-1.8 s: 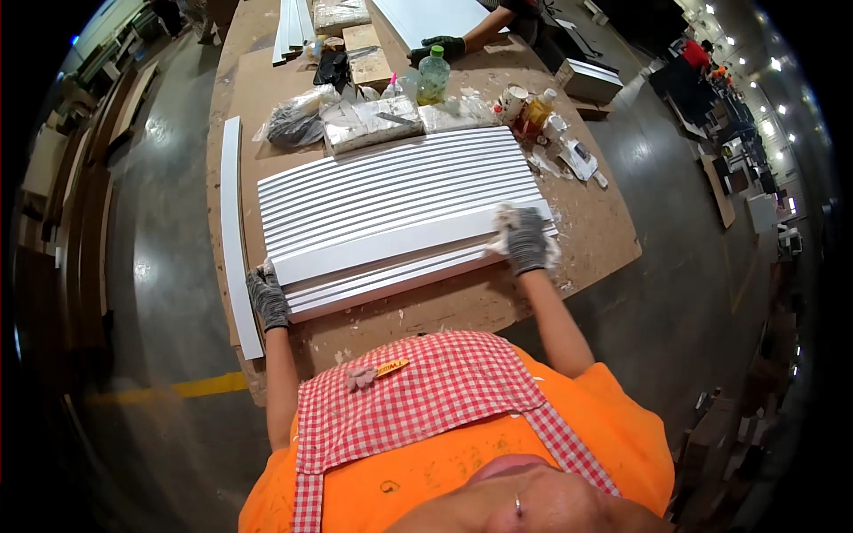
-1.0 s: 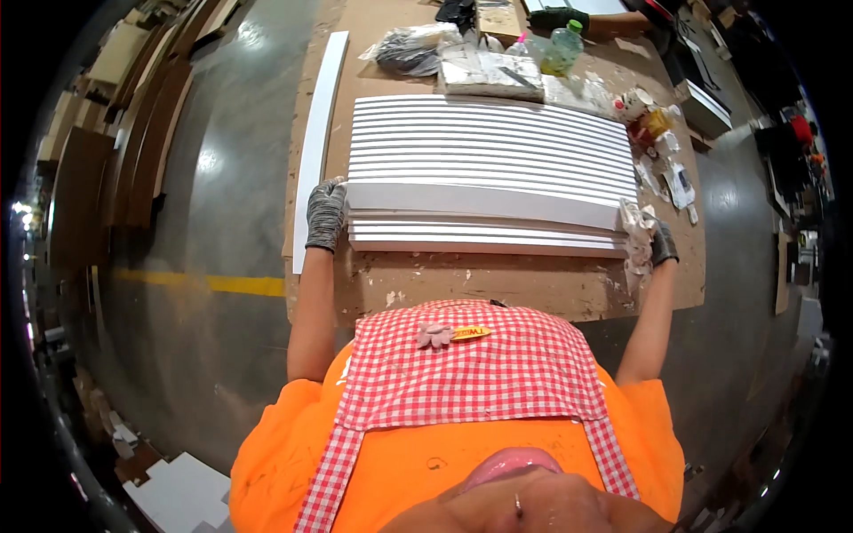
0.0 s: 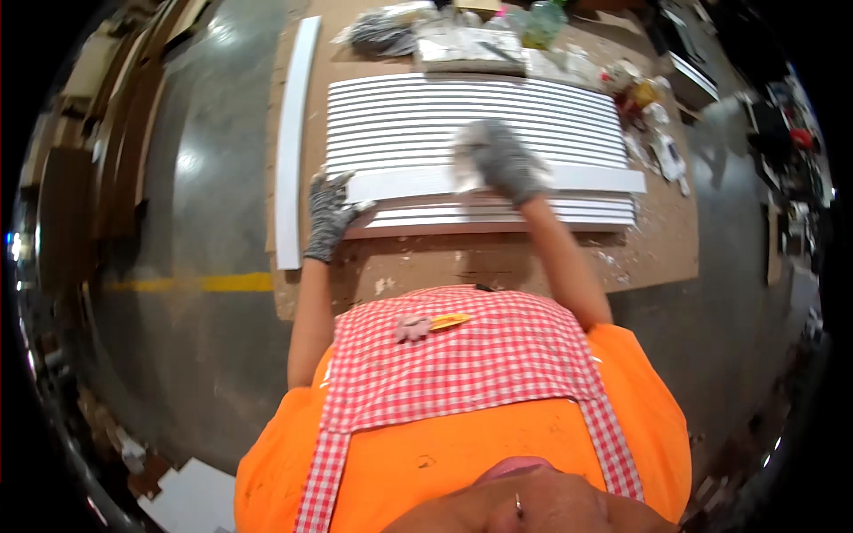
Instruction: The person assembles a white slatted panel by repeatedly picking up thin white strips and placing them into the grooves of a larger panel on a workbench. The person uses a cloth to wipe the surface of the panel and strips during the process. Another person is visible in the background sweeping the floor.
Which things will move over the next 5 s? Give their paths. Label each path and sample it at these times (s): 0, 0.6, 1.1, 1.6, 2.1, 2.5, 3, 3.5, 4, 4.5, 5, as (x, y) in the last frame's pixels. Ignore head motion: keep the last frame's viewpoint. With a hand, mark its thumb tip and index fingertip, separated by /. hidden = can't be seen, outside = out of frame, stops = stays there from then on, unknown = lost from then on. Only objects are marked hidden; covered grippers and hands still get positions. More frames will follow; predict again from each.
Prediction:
white wiping cloth: (480, 160) (580, 183) (589, 187) (407, 180) (396, 179) (409, 202) (640, 198) (649, 220) (635, 237) stops
long white strip: (496, 179) (494, 179) (490, 177) (498, 176) (496, 180) (500, 176) (507, 177) (522, 180) (510, 177) (517, 195) (487, 162)
left hand: (373, 204)/(351, 171) (366, 212)/(328, 170) (362, 211)/(331, 183) (351, 202)/(332, 181) (341, 205)/(323, 183) (348, 189)/(340, 171) (362, 182)/(350, 162) (394, 194)/(387, 162) (444, 197)/(443, 162) (458, 230)/(446, 188) (384, 251)/(390, 241)
right hand: (473, 156)/(470, 153) (571, 175)/(577, 165) (588, 163)/(595, 164) (366, 239)/(352, 170) (386, 179)/(391, 171) (388, 211)/(387, 197) (633, 181)/(638, 184) (655, 198)/(654, 201) (638, 231)/(643, 237) stops

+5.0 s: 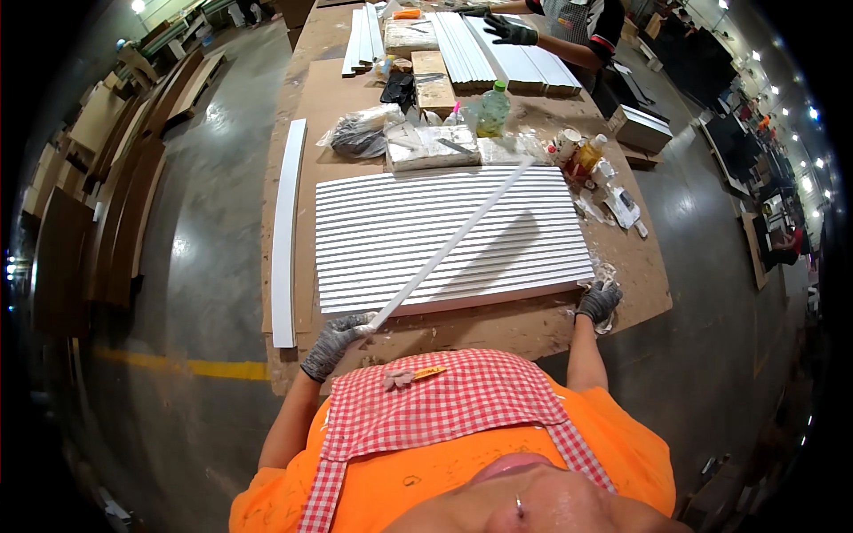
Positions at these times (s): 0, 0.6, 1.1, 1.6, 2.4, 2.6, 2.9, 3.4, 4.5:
long white strip: (450, 245) (387, 256) (384, 244) (271, 215) (282, 224) (284, 223) (285, 221) (283, 220) (278, 236)
left hand: (367, 328)/(373, 321) (355, 329)/(360, 329) (362, 336)/(345, 312) (289, 282)/(265, 268) (292, 274)/(269, 263) (296, 265)/(268, 253) (300, 223)/(276, 223) (296, 214)/(277, 217) (315, 272)/(302, 257)

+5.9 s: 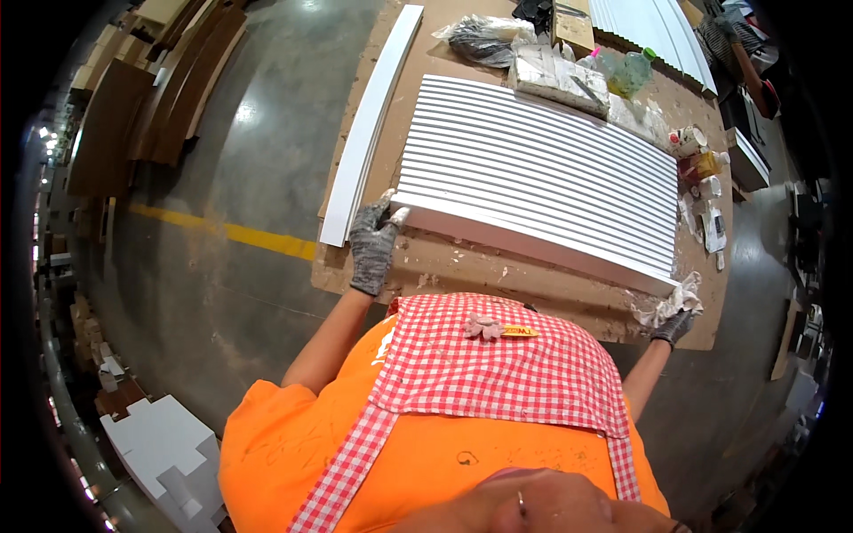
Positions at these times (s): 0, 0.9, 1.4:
white wiping cloth: (670, 302) (550, 216) (436, 184)
long white strip: (536, 244) (558, 219) (562, 218)
left hand: (408, 213)/(394, 195) (419, 187)/(401, 159) (410, 182)/(401, 158)
right hand: (695, 298)/(686, 295) (538, 230)/(535, 198) (420, 188)/(427, 175)

